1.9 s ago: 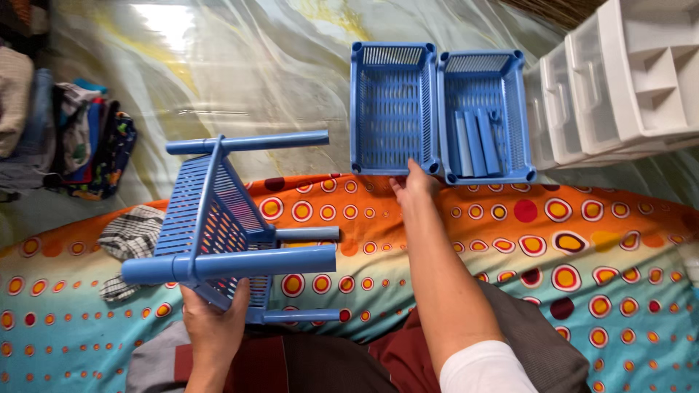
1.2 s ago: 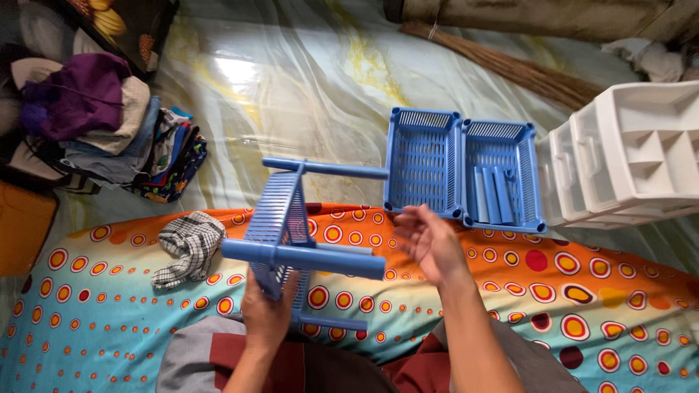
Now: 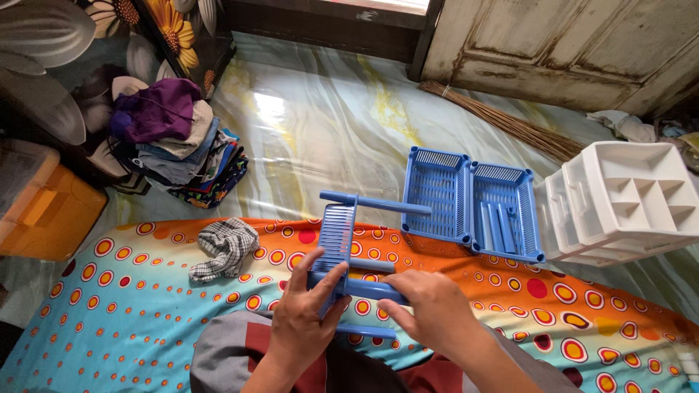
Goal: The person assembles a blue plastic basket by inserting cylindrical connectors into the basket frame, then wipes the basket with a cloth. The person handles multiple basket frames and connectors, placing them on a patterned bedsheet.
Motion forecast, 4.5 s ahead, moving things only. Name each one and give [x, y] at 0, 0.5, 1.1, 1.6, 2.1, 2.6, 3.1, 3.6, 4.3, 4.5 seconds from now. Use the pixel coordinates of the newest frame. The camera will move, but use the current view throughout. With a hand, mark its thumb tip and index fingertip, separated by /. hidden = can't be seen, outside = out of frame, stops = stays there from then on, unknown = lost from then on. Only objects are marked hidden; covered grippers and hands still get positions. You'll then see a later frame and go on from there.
blue plastic basket frame: [334, 251] [325, 247] [323, 243] [324, 240] [318, 243] [315, 243] [312, 245] [308, 244] [304, 185] [312, 224]
long blue connector tube: [384, 291] [374, 282] [369, 280] [370, 277] [438, 237] [427, 200] [418, 199] stops
long blue connector tube: [393, 206] [384, 199] [381, 197] [382, 194] [374, 186] [370, 190] [364, 197] [358, 193] [363, 211] [367, 251]
long blue connector tube: [371, 265] [367, 258] [364, 256] [365, 254] [372, 248] [375, 243] [379, 234] [376, 238] [352, 126] [352, 162]
long blue connector tube: [367, 331] [363, 319] [359, 316] [361, 313] [368, 308] [368, 305] [374, 294] [376, 301] [341, 177] [347, 210]
left hand: [348, 301]/[343, 264] [342, 292]/[330, 259] [340, 290]/[330, 258] [340, 286]/[330, 255] [328, 275]/[312, 242] [330, 299]/[290, 275] [381, 299]/[375, 297] [379, 288]/[373, 287] [347, 299]/[335, 281] [325, 290]/[300, 262]
right hand: [383, 305]/[387, 284] [364, 292]/[385, 285] [362, 288]/[380, 279] [365, 287]/[385, 284] [439, 247]/[433, 241] [423, 214]/[434, 208] [413, 214]/[424, 209] [405, 161]/[391, 176] [377, 218]/[368, 208] [383, 259]/[373, 246]

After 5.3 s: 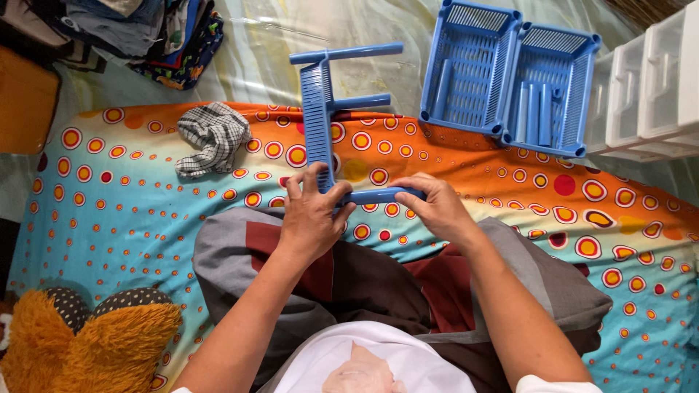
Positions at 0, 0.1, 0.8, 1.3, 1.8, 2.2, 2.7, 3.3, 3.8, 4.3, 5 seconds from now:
blue plastic basket frame: [318, 126] [317, 126] [323, 127] [322, 129] [323, 124] [331, 120] [335, 139] [335, 139] [335, 139] [335, 139] [324, 61]
long blue connector tube: [384, 195] [385, 196] [375, 199] [374, 200] [376, 196] [404, 186] [483, 117] [466, 105] [461, 103] stops
long blue connector tube: [366, 50] [365, 51] [371, 52] [370, 53] [375, 53] [384, 52] [384, 60] [384, 60] [384, 60] [384, 60] [389, 72]
long blue connector tube: [363, 102] [364, 102] [367, 101] [366, 102] [366, 103] [377, 105] [378, 113] [378, 113] [378, 113] [378, 113] outside
left hand: [352, 209]/[350, 192] [353, 210]/[349, 193] [357, 211]/[350, 190] [357, 211]/[349, 191] [353, 211]/[351, 187] [348, 202]/[350, 177] [422, 185]/[418, 160] [438, 158]/[438, 129] [447, 164]/[444, 128] [437, 205]/[436, 170] [330, 154]/[306, 117]
right hand: [397, 198]/[391, 188] [396, 196]/[391, 188] [355, 208]/[377, 197] [356, 206]/[380, 195] [359, 205]/[380, 191] [396, 193]/[408, 187] [477, 123]/[480, 120] [459, 113]/[472, 108] [461, 108]/[472, 105] [420, 43]/[409, 58] [436, 72]/[430, 64]

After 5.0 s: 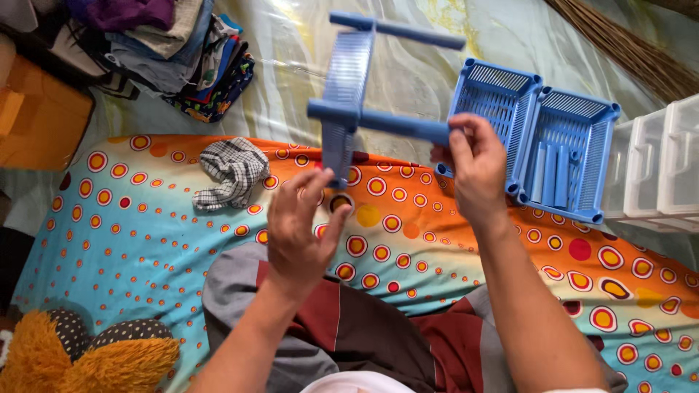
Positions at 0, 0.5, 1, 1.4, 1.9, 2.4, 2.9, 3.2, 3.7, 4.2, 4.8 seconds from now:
blue plastic basket frame: [344, 104] [361, 157] [366, 160] [365, 158] [361, 155] [344, 156] [344, 159] [346, 118] [332, 183] [338, 177] [366, 171]
long blue connector tube: [410, 127] [421, 224] [411, 225] [408, 224] [406, 224] [456, 207] [493, 177] [493, 162] [482, 158] [482, 151] [490, 156]
long blue connector tube: [419, 35] [438, 111] [445, 119] [443, 118] [438, 113] [410, 94] [400, 97] [417, 118] [428, 201] [429, 200] [441, 185]
left hand: [347, 205]/[327, 169] [373, 225]/[368, 195] [374, 229]/[372, 202] [371, 229]/[369, 202] [368, 224]/[366, 197] [354, 201]/[340, 170] [345, 182]/[338, 158] [365, 156]/[375, 137] [407, 180]/[422, 168] [412, 177]/[414, 168] [350, 233]/[352, 223]
right hand: [455, 129]/[450, 121] [456, 232]/[455, 216] [386, 227]/[409, 225] [384, 226]/[407, 225] [388, 225]/[409, 225] [453, 220]/[456, 203] [485, 179]/[502, 173] [485, 167]/[501, 161] [473, 162]/[490, 156] [472, 152]/[484, 151] [452, 193]/[453, 189]

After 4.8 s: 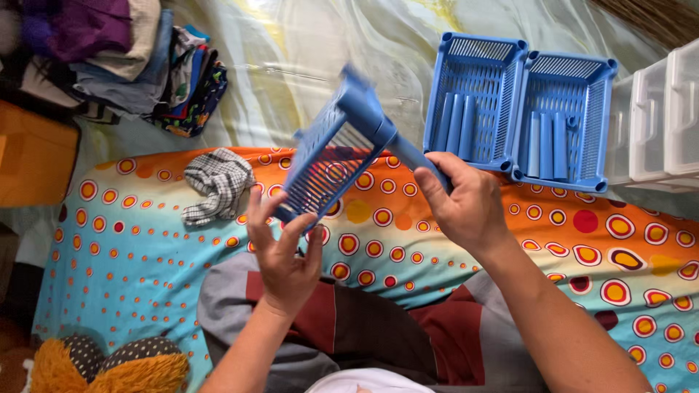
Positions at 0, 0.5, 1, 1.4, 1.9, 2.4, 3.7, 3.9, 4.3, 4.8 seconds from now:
blue plastic basket frame: [331, 158] [334, 178] [347, 189] [348, 191] [342, 192] [338, 196] [344, 200] [344, 200] [343, 196] [355, 206]
long blue connector tube: [419, 163] [389, 258] [395, 277] [391, 278] [391, 275] [495, 174] [488, 127] [485, 128] [491, 124] [491, 124]
left hand: [316, 228]/[313, 218] [355, 272]/[330, 229] [367, 290]/[359, 258] [369, 294]/[357, 261] [362, 293]/[356, 256] [367, 250]/[349, 206] [446, 198]/[452, 164] [434, 189]/[440, 158] [385, 198]/[382, 182] [354, 229]/[362, 210]
right hand: [417, 173]/[422, 168] [388, 274]/[397, 246] [387, 290]/[405, 276] [382, 287]/[407, 275] [388, 283]/[413, 276] [497, 193]/[491, 186] [483, 139]/[497, 131] [480, 140]/[491, 137] [463, 137]/[469, 129] [442, 182]/[430, 194]

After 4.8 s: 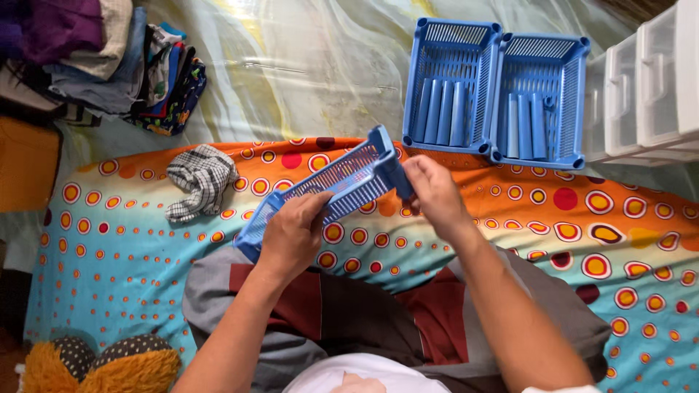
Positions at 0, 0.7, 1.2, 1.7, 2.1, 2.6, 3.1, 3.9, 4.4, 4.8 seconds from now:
blue plastic basket frame: [325, 191] [352, 201] [347, 166] [368, 201] [366, 200] [359, 196] [362, 198] [346, 246] [364, 262] [349, 233]
short blue foot connector: hidden hidden hidden hidden hidden hidden hidden hidden [381, 240] [367, 291]
left hand: [324, 213]/[331, 193] [359, 231]/[364, 205] [333, 226]/[320, 204] [363, 282]/[356, 258] [373, 282]/[364, 251] [380, 269]/[349, 248] [382, 273]/[351, 253] [341, 233]/[319, 241] [362, 254]/[356, 253] [327, 265]/[350, 263]
right hand: [408, 164]/[400, 176] [397, 256]/[390, 249] [378, 250]/[380, 239] [418, 264]/[389, 240] [408, 254]/[380, 257] [394, 253]/[370, 250] [388, 259]/[371, 266] [374, 248]/[386, 211] [373, 259]/[374, 225] [361, 304]/[356, 273]

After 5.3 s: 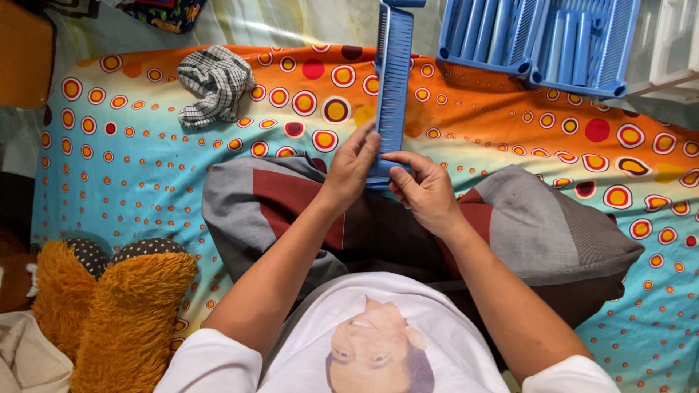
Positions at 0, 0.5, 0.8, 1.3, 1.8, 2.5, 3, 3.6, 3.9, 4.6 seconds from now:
blue plastic basket frame: [392, 93] [398, 105] [397, 119] [406, 93] [383, 65] [387, 59] [382, 61] [372, 61] [359, 57] [358, 63]
short blue foot connector: [395, 168] [408, 161] [412, 163] [418, 135] [397, 130] [394, 131] [394, 132] [413, 121] [442, 109] [438, 131]
left hand: [377, 135]/[384, 117] [385, 169]/[379, 134] [396, 177]/[395, 125] [401, 147]/[393, 98] [389, 141]/[391, 95] [386, 142]/[390, 99] [385, 146]/[388, 101] [369, 132]/[364, 86] [336, 102]/[337, 80] [336, 100]/[342, 87]
right hand: [391, 171]/[383, 159] [406, 163]/[396, 155] [414, 160]/[403, 152] [421, 133]/[407, 127] [404, 131]/[393, 124] [399, 129]/[390, 122] [399, 132]/[387, 127] [424, 123]/[412, 115] [446, 108]/[450, 104] [443, 120]/[450, 112]

